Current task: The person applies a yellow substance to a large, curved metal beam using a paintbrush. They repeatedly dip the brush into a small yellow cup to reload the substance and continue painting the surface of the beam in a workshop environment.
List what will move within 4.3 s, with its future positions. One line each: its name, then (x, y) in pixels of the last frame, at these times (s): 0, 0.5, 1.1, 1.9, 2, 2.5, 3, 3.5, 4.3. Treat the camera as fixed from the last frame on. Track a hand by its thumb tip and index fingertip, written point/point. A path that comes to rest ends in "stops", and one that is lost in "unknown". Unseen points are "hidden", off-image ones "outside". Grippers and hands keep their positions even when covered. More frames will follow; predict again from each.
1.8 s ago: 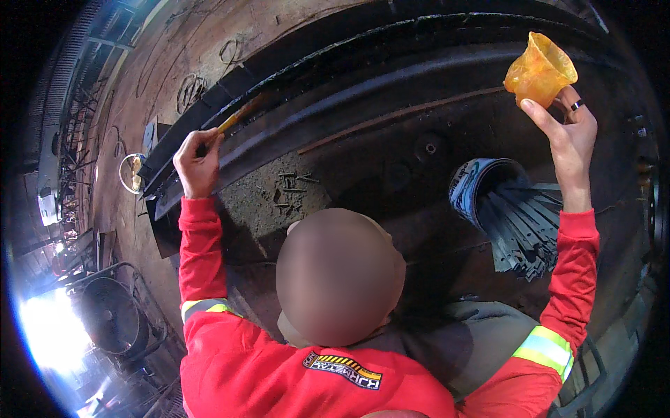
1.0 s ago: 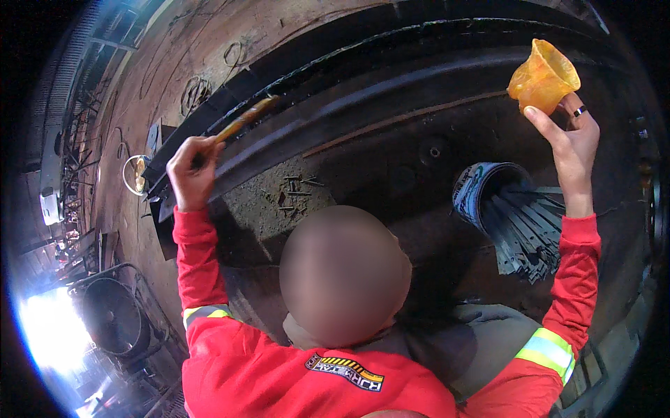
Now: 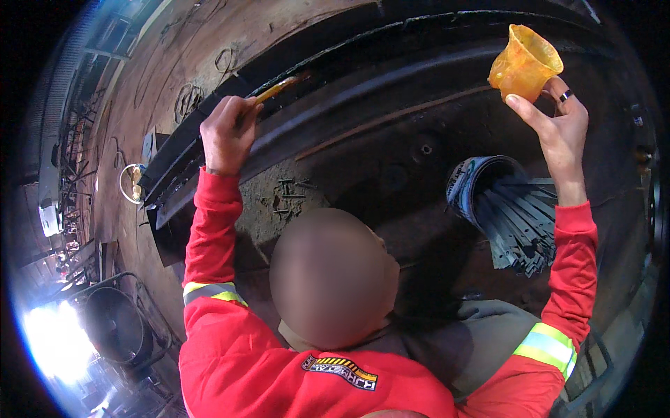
yellow paintbrush: (272, 91) (204, 140) (208, 140) (229, 122) (214, 139) (213, 145) (204, 142) (230, 113) (253, 108)
left hand: (257, 107)/(251, 105) (187, 172)/(178, 172) (186, 166)/(180, 166) (212, 139)/(203, 141) (201, 154)/(196, 155) (203, 159)/(195, 162) (191, 160)/(181, 161) (210, 132)/(201, 133) (239, 119)/(228, 124)

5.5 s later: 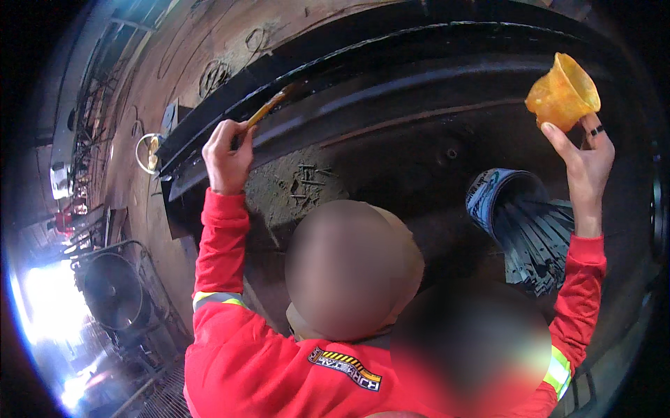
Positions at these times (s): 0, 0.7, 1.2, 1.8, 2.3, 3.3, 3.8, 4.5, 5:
yellow paintbrush: (266, 109) (239, 97) (237, 120) (219, 111) (244, 124) (219, 131) (245, 125) (166, 140) (183, 178)
small yellow-orange cup: (562, 94) (550, 98) (552, 99) (540, 100) (554, 112) (587, 145) (628, 160) (308, 123) (248, 155)
left hand: (253, 127)/(242, 132) (218, 115)/(208, 113) (218, 136)/(208, 141) (196, 125)/(183, 131) (245, 162)/(238, 167) (212, 155)/(201, 158) (235, 154)/(224, 158) (154, 174)/(143, 168) (178, 185)/(173, 180)
right hand: (548, 122)/(559, 99) (536, 130)/(550, 105) (538, 130)/(551, 103) (525, 134)/(541, 104) (537, 149)/(555, 115) (571, 186)/(588, 150) (607, 203)/(628, 170) (302, 172)/(314, 121) (266, 178)/(247, 143)

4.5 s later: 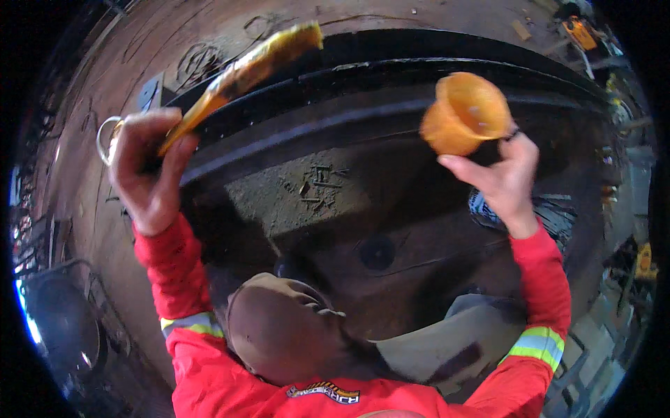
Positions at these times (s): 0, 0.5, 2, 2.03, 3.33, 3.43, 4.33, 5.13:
yellow paintbrush: (232, 82) (292, 137) (383, 146) (384, 146) (384, 125) (393, 147) (250, 124) (242, 112)
small yellow-orange cup: (465, 115) (346, 133) (423, 160) (422, 159) (421, 157) (425, 157) (448, 152) (449, 156)
left hand: (187, 136)/(170, 119) (259, 151)/(259, 140) (355, 158)/(345, 151) (356, 158)/(347, 151) (347, 156)/(333, 134) (356, 168)/(346, 148) (227, 149)/(221, 143) (219, 130)/(216, 120)
right hand: (446, 158)/(466, 114) (362, 163)/(362, 117) (423, 192)/(440, 159) (422, 193)/(439, 159) (417, 188)/(434, 157) (419, 184)/(439, 152) (436, 181)/(451, 157) (437, 182)/(449, 159)

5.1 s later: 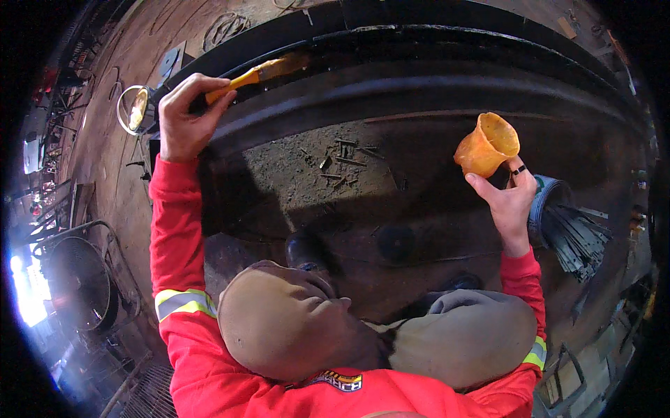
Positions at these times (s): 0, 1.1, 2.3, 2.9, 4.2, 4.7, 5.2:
yellow paintbrush: (254, 75) (265, 61) (278, 51) (272, 79) (296, 51) (290, 53) (252, 76)
small yellow-orange cup: (487, 145) (482, 145) (483, 149) (479, 149) (473, 152) (474, 154) (482, 153)
left hand: (229, 94)/(225, 83) (233, 85)/(228, 79) (242, 72)/(238, 64) (240, 104)/(236, 93) (264, 52)/(251, 66) (260, 67)/(255, 59) (226, 91)/(221, 89)
right hand: (470, 174)/(486, 149) (466, 174)/(484, 145) (465, 179)/(484, 150) (462, 181)/(481, 150) (457, 185)/(478, 153) (457, 187)/(478, 153) (463, 185)/(482, 155)

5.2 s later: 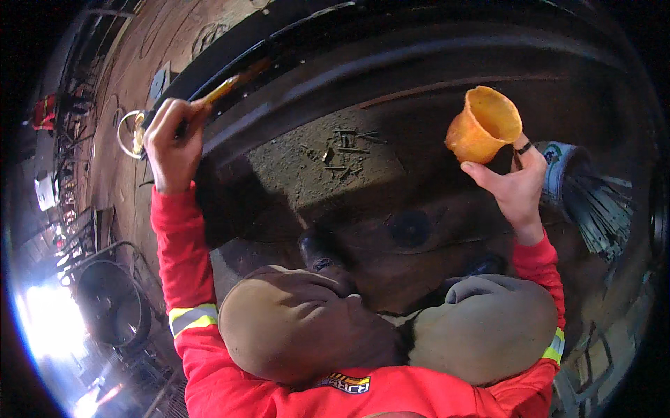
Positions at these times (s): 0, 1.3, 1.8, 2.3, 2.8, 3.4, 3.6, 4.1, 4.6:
yellow paintbrush: (225, 88) (225, 93) (219, 103) (198, 109) (191, 103) (315, 147) (302, 135) (305, 128) (298, 108)
small yellow-orange cup: (484, 125) (477, 40) (395, 55) (387, 106) (379, 123) (370, 133) (374, 125) (384, 111) (368, 123)
left hand: (204, 107)/(197, 107) (210, 116)/(203, 115) (198, 123)/(197, 120) (168, 131)/(178, 131) (165, 141)/(157, 132) (270, 156)/(266, 146) (240, 139)/(243, 139) (233, 143)/(245, 147) (251, 139)/(241, 132)
right hand: (466, 164)/(484, 127) (466, 105)/(474, 44) (398, 125)/(399, 58) (388, 167)/(391, 100) (390, 169)/(391, 112) (398, 158)/(391, 106) (398, 155)/(395, 106) (393, 153)/(403, 103) (387, 167)/(395, 108)

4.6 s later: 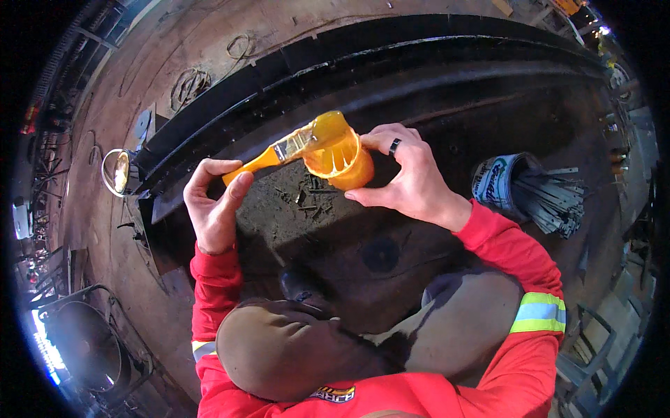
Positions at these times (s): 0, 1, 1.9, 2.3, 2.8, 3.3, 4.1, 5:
yellow paintbrush: (285, 149) (243, 132) (247, 141) (100, 35) (193, 162) (184, 146) (170, 163) (195, 149)
small yellow-orange cup: (340, 159) (335, 153) (360, 120) (337, 148) (360, 136) (369, 135) stops
left hand: (248, 174)/(238, 169) (201, 194)/(182, 184) (209, 193)/(196, 180) (71, 139)/(79, 114) (170, 199)/(162, 191) (165, 162)/(162, 155) (152, 184)/(152, 177) (176, 172)/(178, 163)
right hand: (357, 193)/(360, 146) (348, 193)/(354, 145) (356, 162)/(370, 124) (343, 186)/(355, 145) (359, 177)/(373, 134) (367, 173)/(380, 133) stops

